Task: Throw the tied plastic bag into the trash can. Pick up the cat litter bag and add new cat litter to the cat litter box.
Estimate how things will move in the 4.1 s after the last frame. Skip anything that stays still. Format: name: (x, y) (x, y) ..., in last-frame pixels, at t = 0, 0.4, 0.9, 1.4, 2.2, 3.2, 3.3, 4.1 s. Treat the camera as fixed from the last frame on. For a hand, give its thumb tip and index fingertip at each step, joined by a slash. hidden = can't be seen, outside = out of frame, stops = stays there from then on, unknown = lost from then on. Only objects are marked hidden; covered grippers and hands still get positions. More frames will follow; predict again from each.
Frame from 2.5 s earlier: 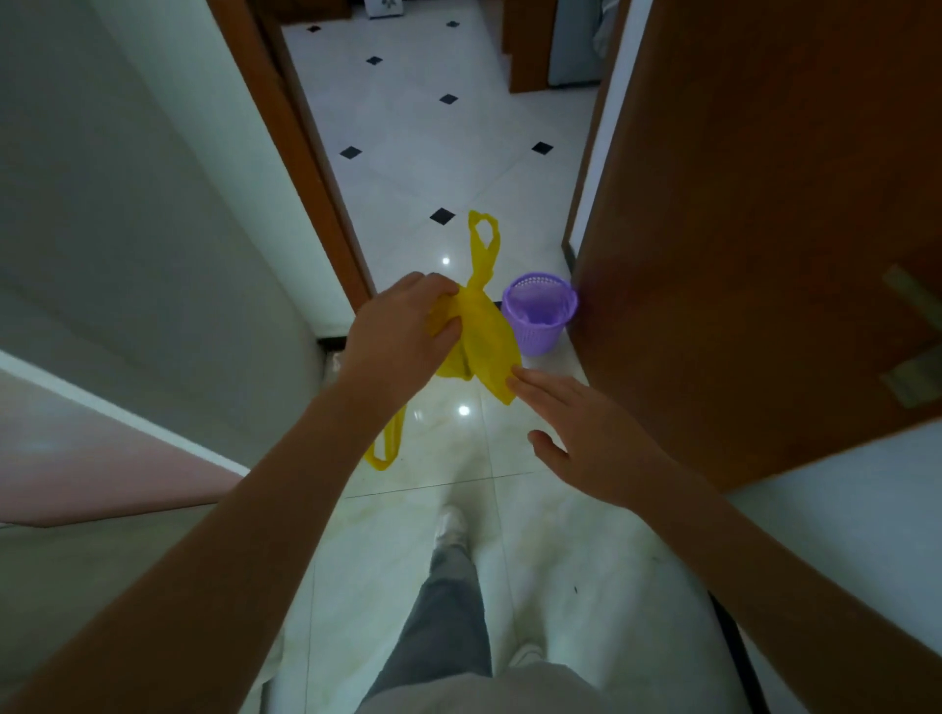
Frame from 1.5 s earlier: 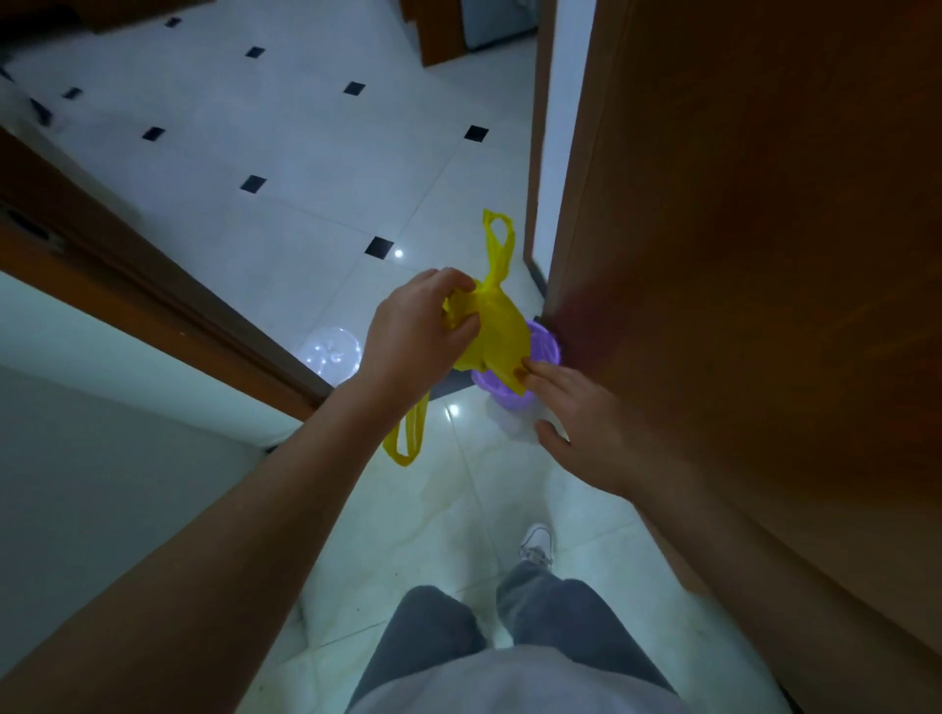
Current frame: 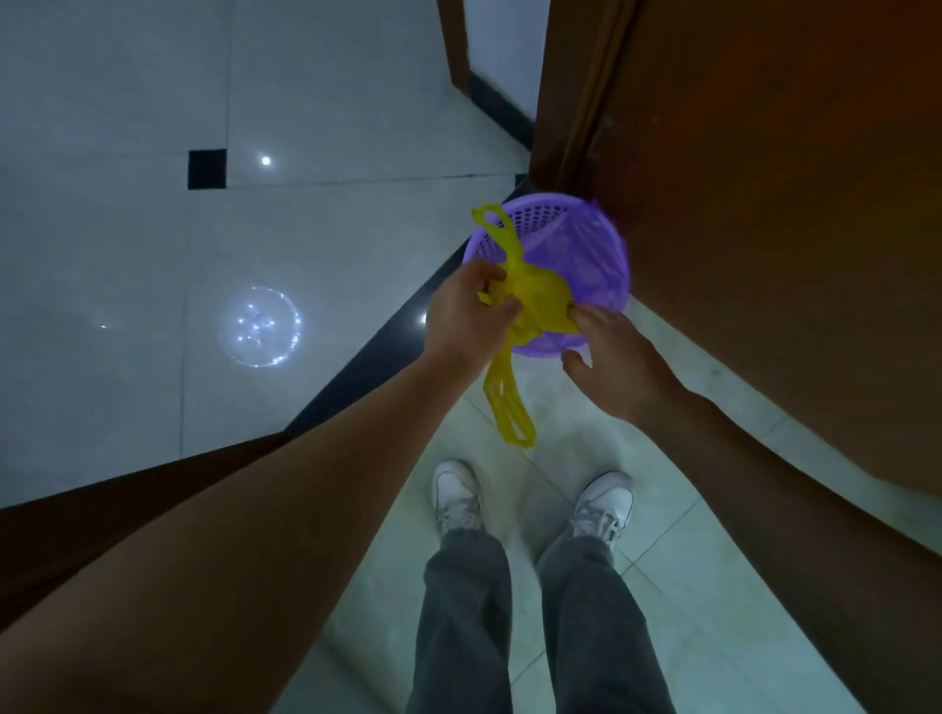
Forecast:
tied yellow plastic bag: (533, 299) (553, 286) (562, 280) (561, 303) hidden hidden hidden hidden
left hand: (511, 300)/(503, 276) (535, 286)/(532, 269) (559, 289)/(550, 273) (551, 294)/(535, 271) unknown
right hand: (571, 357)/(572, 318) (566, 334)/(572, 317) (561, 324)/(561, 307) (585, 319)/(587, 304) unknown

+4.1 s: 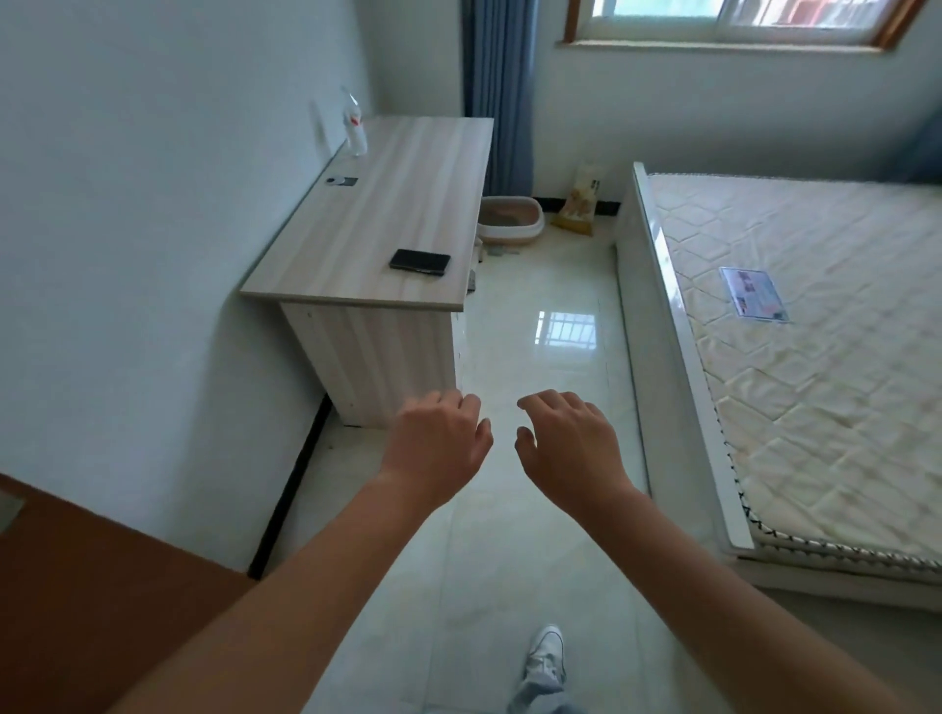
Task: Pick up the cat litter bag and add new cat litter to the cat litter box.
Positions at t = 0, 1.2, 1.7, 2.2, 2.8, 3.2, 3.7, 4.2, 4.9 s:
left hand: (483, 416)/(460, 421) (576, 230)/(560, 237) (601, 190)/(585, 196) (594, 141)/(580, 150) (577, 105)/(569, 110) (569, 99)/(560, 105) (560, 84)/(552, 86) (563, 72)/(557, 75) (543, 82)/(536, 87)
right hand: (527, 430)/(528, 416) (605, 246)/(607, 241) (619, 204)/(620, 203) (608, 147)/(606, 149) (594, 115)/(594, 112) (582, 109)/(581, 108) (566, 93)/(563, 88) (574, 80)/(574, 76) (556, 83)/(551, 83)

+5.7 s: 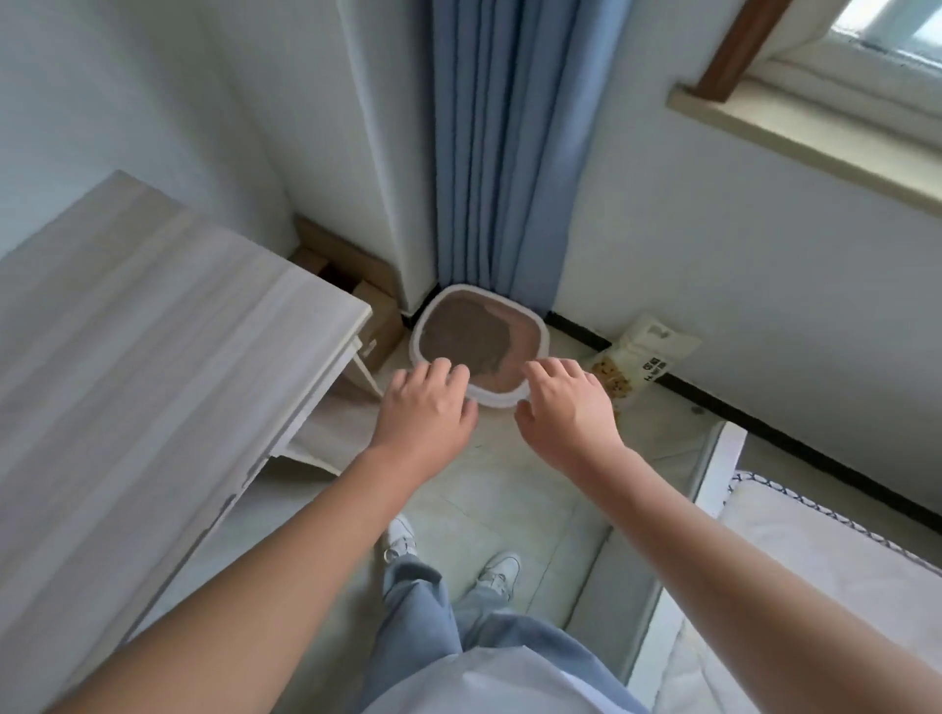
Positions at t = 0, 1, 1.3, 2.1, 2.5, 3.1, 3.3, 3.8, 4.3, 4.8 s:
left hand: (466, 399)/(453, 388) (496, 323)/(483, 318) (478, 304)/(468, 298) (496, 374)/(488, 368) (514, 385)/(510, 377) (565, 373)/(562, 362) (571, 379)/(569, 369) (588, 378)/(586, 370) (623, 377)/(613, 363) (630, 354)/(617, 360)
right hand: (526, 398)/(527, 374) (557, 348)/(564, 332) (538, 328)/(544, 318) (547, 384)/(552, 370) (551, 401)/(556, 387) (585, 390)/(590, 382) (588, 395)/(596, 383) (601, 406)/(607, 397) (617, 414)/(624, 407) (615, 413)/(622, 407)

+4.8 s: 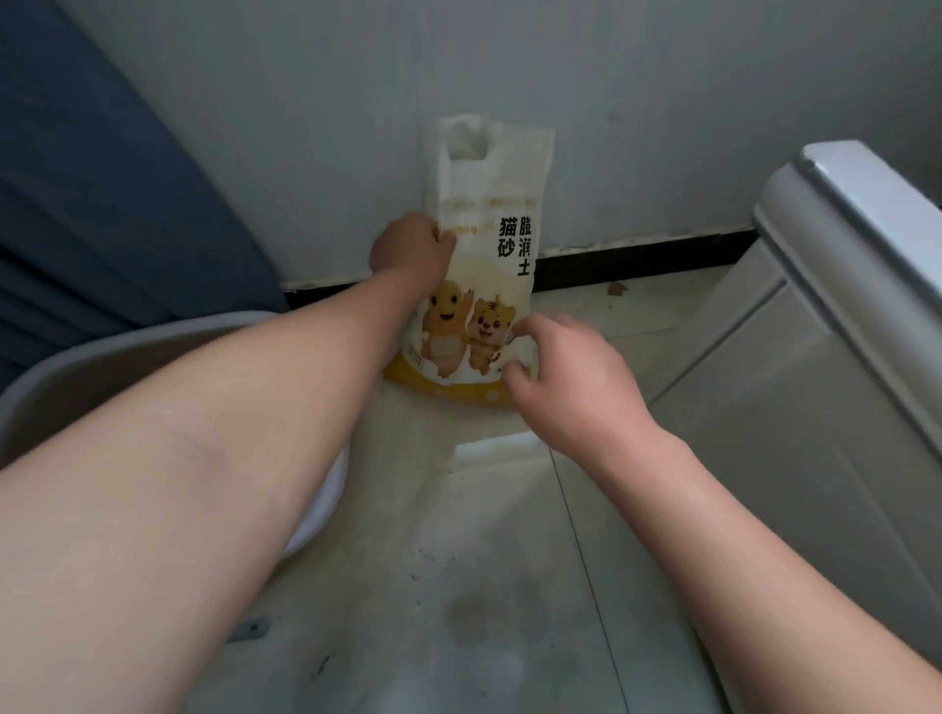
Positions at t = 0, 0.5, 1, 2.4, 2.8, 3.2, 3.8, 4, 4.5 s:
white and yellow cat litter bag: (480, 261) (452, 305) (421, 360) (389, 373) (384, 373) (389, 375) (352, 389) (349, 387) (317, 409)
left hand: (449, 233)/(434, 260) (408, 336)/(386, 378) (362, 415)/(346, 448) (393, 427)/(409, 430) (436, 431)/(465, 373) (382, 440)/(411, 408) (309, 414)/(333, 401) (272, 387)/(294, 367) (204, 399)/(222, 394)
right hand: (516, 356)/(518, 333) (514, 360)/(527, 321) (466, 409)/(503, 366) (466, 429)/(468, 419) (462, 449)/(488, 419) (444, 473)/(492, 437) (445, 431)/(468, 429) (426, 405)/(447, 412) (392, 390)/(407, 403)

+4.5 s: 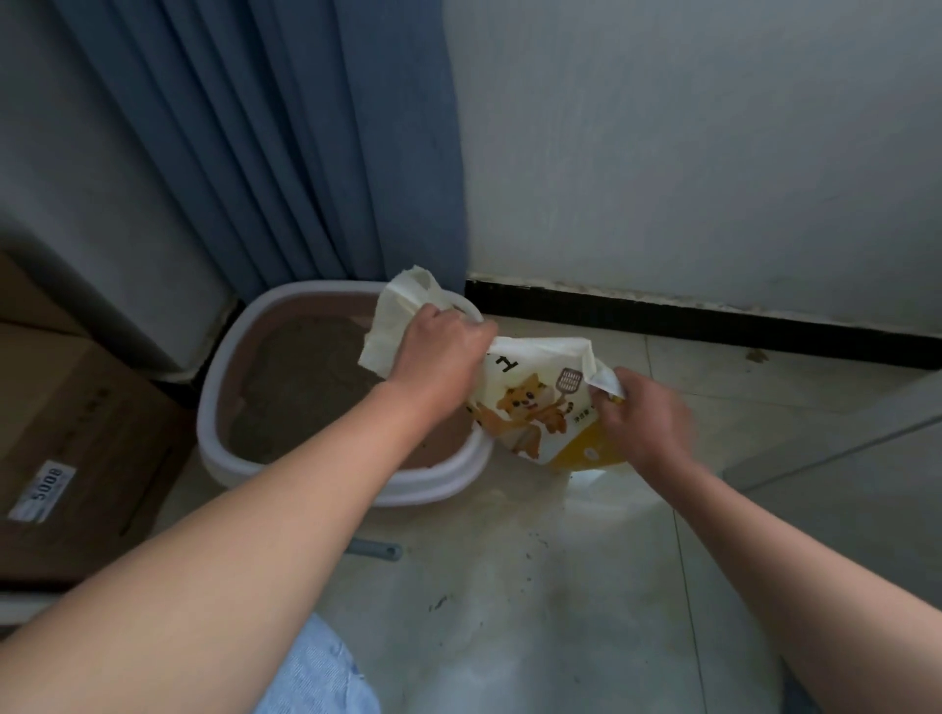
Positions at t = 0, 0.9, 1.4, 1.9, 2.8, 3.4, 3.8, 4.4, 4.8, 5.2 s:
white and yellow cat litter bag: (508, 383) (491, 385) (479, 382) (462, 389) (454, 389) (463, 389) (476, 395) (497, 399) (494, 405) (504, 396)
left hand: (466, 347)/(480, 347) (420, 358)/(427, 362) (403, 344)/(410, 349) (371, 358)/(378, 366) (369, 341)/(366, 355) (372, 350)/(373, 359) (405, 339)/(405, 343) (465, 334)/(456, 346) (474, 344)/(451, 346) (413, 380)/(374, 284)
right hand: (595, 384)/(602, 398) (534, 341)/(574, 351) (508, 334)/(558, 342) (467, 336)/(505, 331) (475, 330)/(516, 331) (493, 324)/(534, 329) (546, 340)/(583, 354) (515, 367)/(524, 329) (506, 343)/(500, 357) (526, 341)/(506, 344)

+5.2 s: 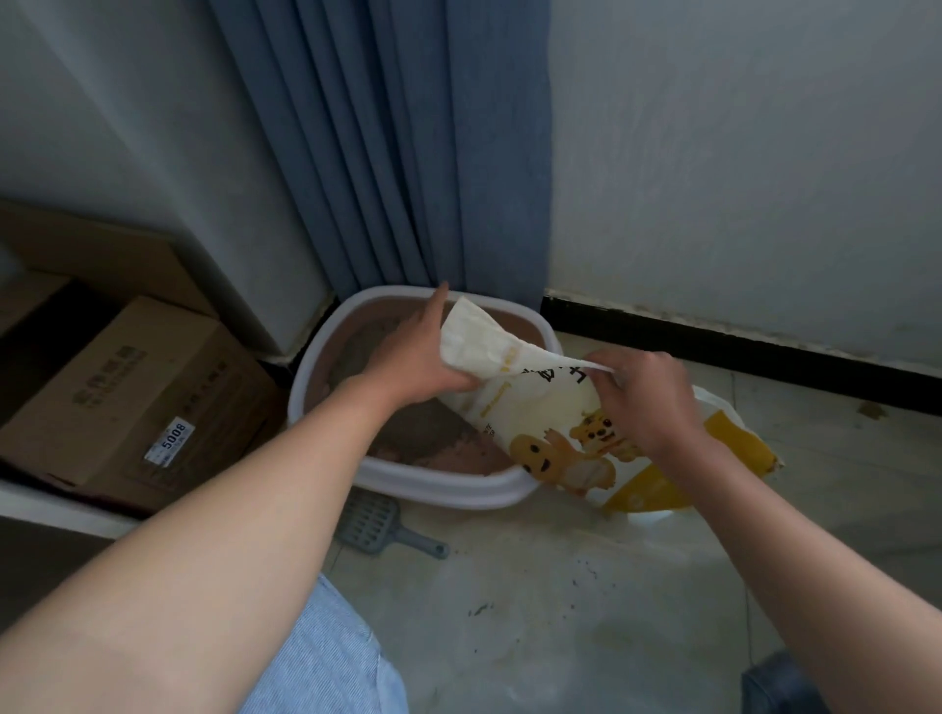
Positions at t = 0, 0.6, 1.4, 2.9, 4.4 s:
white and yellow cat litter bag: (567, 417) (576, 408) (605, 395) (694, 391) (715, 390)
left hand: (479, 389)/(454, 294) (461, 349)/(458, 358) (540, 318)/(531, 328) (708, 277)/(701, 289) (704, 449)/(672, 359)
right hand: (596, 364)/(574, 365) (626, 347)/(618, 346) (657, 340)/(664, 356) (800, 338)/(796, 351) (757, 407)/(754, 409)

